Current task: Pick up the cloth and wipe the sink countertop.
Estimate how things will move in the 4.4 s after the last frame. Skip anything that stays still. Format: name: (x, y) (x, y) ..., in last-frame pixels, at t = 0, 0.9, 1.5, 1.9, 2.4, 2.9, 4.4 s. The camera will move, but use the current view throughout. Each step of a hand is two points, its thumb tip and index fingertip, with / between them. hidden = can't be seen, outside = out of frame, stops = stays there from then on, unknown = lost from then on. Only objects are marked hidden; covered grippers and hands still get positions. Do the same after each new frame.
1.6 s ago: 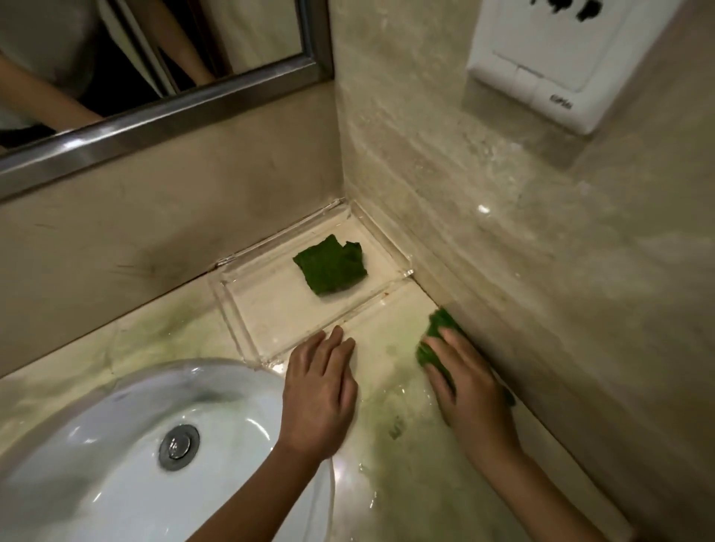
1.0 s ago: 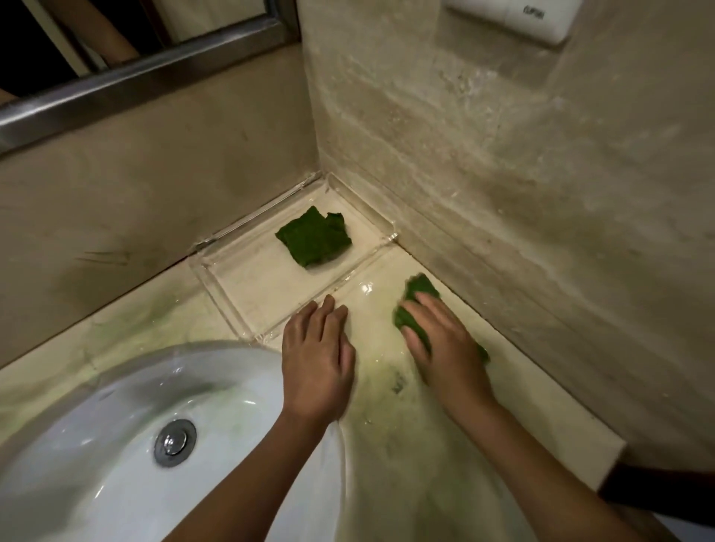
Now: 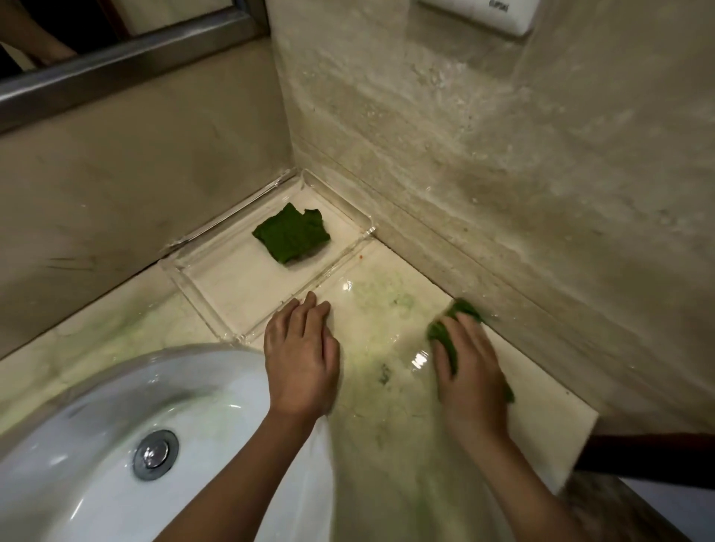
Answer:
green cloth: (460, 333) (428, 386) (432, 344) (366, 324) (360, 319) (389, 308) (417, 384)
left hand: (325, 329)/(324, 307) (324, 329)/(323, 308) (324, 327)/(324, 307) (282, 367)/(296, 347) (258, 390)/(278, 349) (296, 371)/(307, 340) (290, 378)/(304, 349)
right hand: (438, 342)/(442, 320) (410, 410)/(405, 379) (411, 365)/(408, 338) (352, 348)/(345, 321) (347, 341)/(337, 312) (374, 332)/(370, 305) (400, 414)/(394, 385)

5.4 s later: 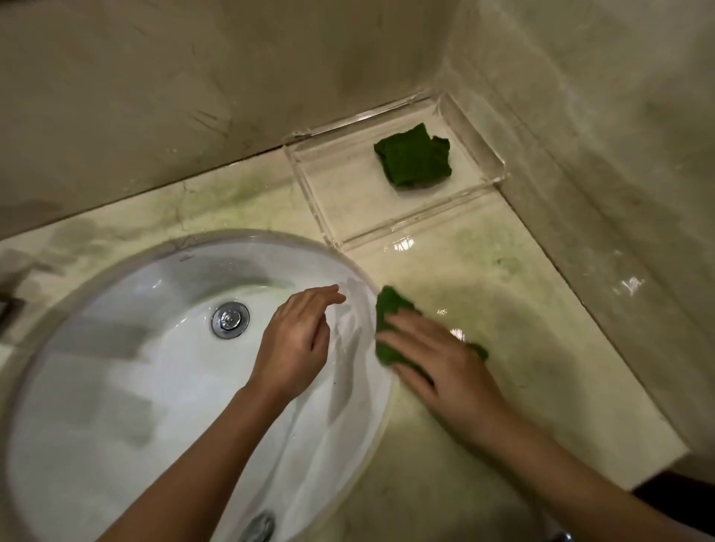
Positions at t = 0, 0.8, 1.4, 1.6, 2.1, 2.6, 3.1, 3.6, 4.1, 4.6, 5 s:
green cloth: (402, 329) (419, 328) (437, 390) (506, 391) (568, 381) (521, 404) (483, 272) (469, 232) (492, 266) (408, 316) (255, 249)
left hand: (317, 320)/(341, 298) (322, 349)/(347, 326) (385, 438)/(375, 383) (386, 442)/(397, 386) (388, 441)/(403, 386) (438, 315)/(438, 276) (386, 288)/(382, 266) (347, 289)/(355, 270) (320, 327)/(331, 309) (264, 354)/(280, 326) (129, 292)/(144, 269)
right hand: (390, 359)/(379, 336) (405, 356)/(399, 331) (420, 421)/(416, 387) (487, 416)/(478, 381) (540, 401)/(539, 371) (503, 431)/(487, 399) (467, 295)/(464, 274) (444, 247)/(453, 227) (468, 283)/(473, 258) (407, 326)/(391, 292) (247, 247)/(234, 212)

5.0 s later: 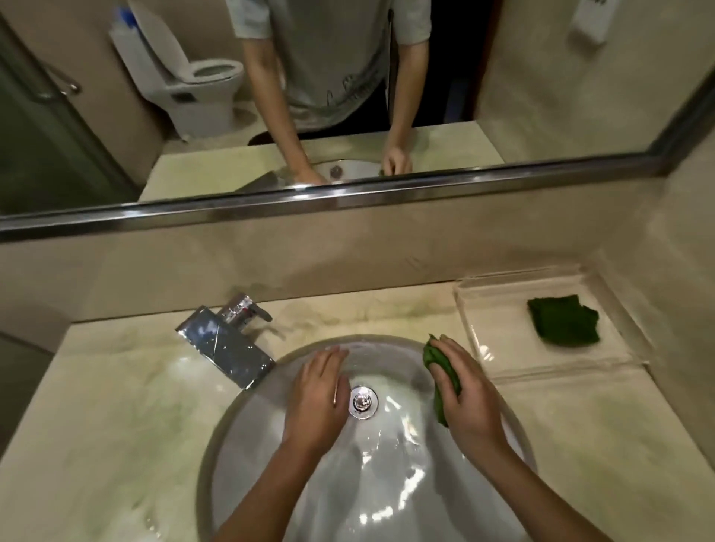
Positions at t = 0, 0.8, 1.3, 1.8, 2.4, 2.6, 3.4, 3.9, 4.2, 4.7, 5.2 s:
green cloth: (440, 371) (360, 310) (369, 310) (435, 316) (380, 309) (347, 310) (427, 315) (288, 319) (352, 312) (331, 313) (313, 316)
left hand: (341, 374)/(345, 356) (315, 324)/(316, 311) (315, 324)/(315, 309) (314, 324)/(314, 310) (314, 324)/(315, 309) (314, 324)/(315, 309) (330, 374)/(329, 351) (180, 395)/(181, 374) (183, 390)/(183, 365) stops
right hand: (434, 367)/(430, 339) (346, 318)/(351, 308) (354, 315)/(360, 305) (422, 316)/(430, 309) (360, 322)/(371, 308) (334, 321)/(340, 310) (420, 328)/(424, 310) (278, 341)/(275, 325) (345, 325)/(347, 311) (322, 326)/(326, 312) (305, 332)/(307, 319)

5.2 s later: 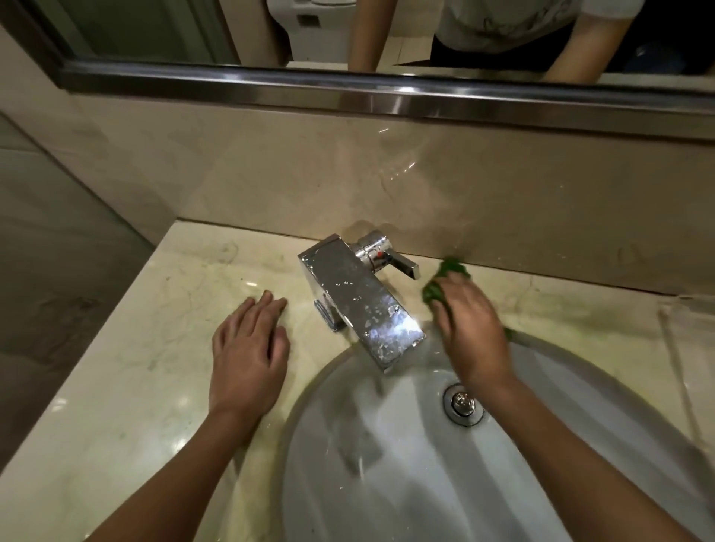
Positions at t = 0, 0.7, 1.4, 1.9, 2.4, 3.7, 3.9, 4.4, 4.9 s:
green cloth: (447, 285) (313, 411) (240, 361) (236, 365) (331, 371) (353, 347) (296, 378) (273, 380) (250, 353)
left hand: (281, 328)/(283, 299) (205, 325)/(226, 308) (182, 331)/(201, 308) (185, 331)/(202, 309) (187, 332)/(202, 306) (193, 335)/(202, 307) stops
right hand: (433, 302)/(434, 286) (314, 441)/(307, 399) (237, 396)/(234, 368) (234, 390)/(240, 369) (334, 368)/(335, 339) (357, 340)/(374, 318) (301, 387)/(311, 354) (276, 401)/(277, 367) (276, 374)/(258, 347)

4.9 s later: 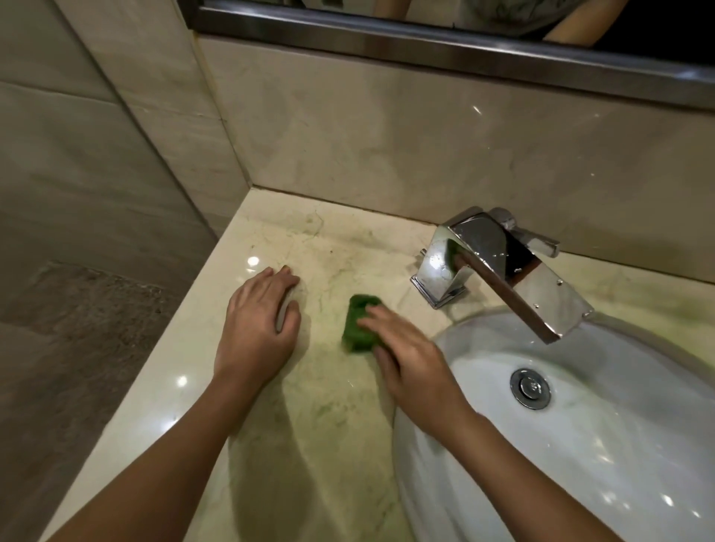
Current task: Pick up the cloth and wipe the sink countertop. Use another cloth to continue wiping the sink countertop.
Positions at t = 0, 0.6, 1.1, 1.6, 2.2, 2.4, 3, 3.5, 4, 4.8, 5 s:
green cloth: (361, 324) (358, 340) (583, 435) outside outside outside outside outside outside hidden hidden
dark green cloth: hidden hidden outside outside outside outside outside (472, 408) (346, 247) (344, 264) (320, 271)
left hand: (293, 303)/(296, 275) (293, 308)/(294, 282) (447, 380)/(437, 354) (671, 367)/(646, 344) (635, 349)/(635, 331) (637, 355)/(636, 338) (597, 414)/(579, 386) (297, 382)/(306, 357) (248, 293)/(266, 273) (266, 287)/(276, 259) (264, 286)/(275, 256)
right hand: (381, 347)/(362, 319) (377, 365)/(356, 339) (610, 466)/(597, 417) outside outside outside outside (470, 423)/(464, 366) (353, 261)/(356, 219) (352, 270)/(363, 256) (328, 264)/(330, 257)

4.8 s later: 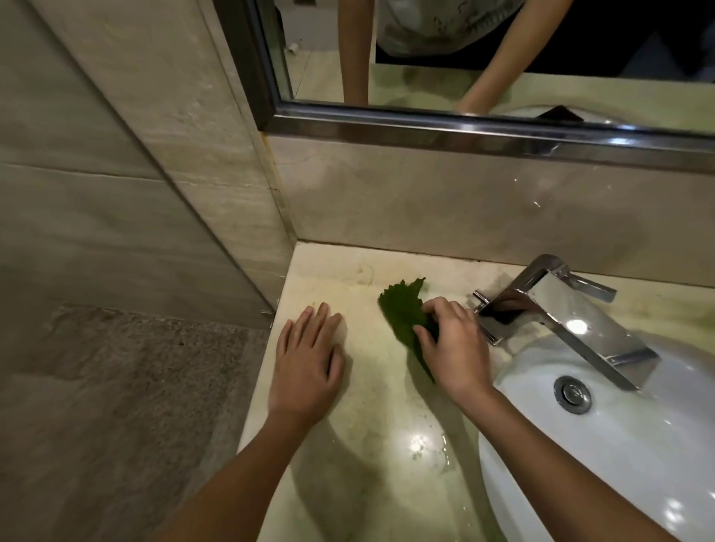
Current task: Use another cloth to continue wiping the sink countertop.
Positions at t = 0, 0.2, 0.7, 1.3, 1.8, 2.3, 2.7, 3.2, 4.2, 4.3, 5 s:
dark green cloth: (408, 316) (392, 329) (425, 331) (410, 320) (365, 315) (419, 332) (427, 316) (370, 307) (308, 295) (292, 315) (381, 330)
left hand: (338, 345)/(338, 313) (337, 345)/(336, 311) (337, 345)/(336, 312) (323, 324)/(329, 298) (321, 305)/(325, 274) (320, 304)/(325, 272) (321, 304)/(326, 273) (318, 299)/(321, 270) (241, 309)/(251, 287) (242, 313)/(252, 290) (318, 327)/(324, 300)
right hand: (416, 321)/(423, 306) (397, 321)/(397, 313) (443, 334)/(442, 291) (402, 302)/(402, 284) (345, 310)/(366, 279) (403, 326)/(421, 293) (414, 309)/(436, 280) (350, 301)/(369, 271) (292, 283)/(307, 249) (271, 310)/(283, 277) (364, 324)/(378, 292)

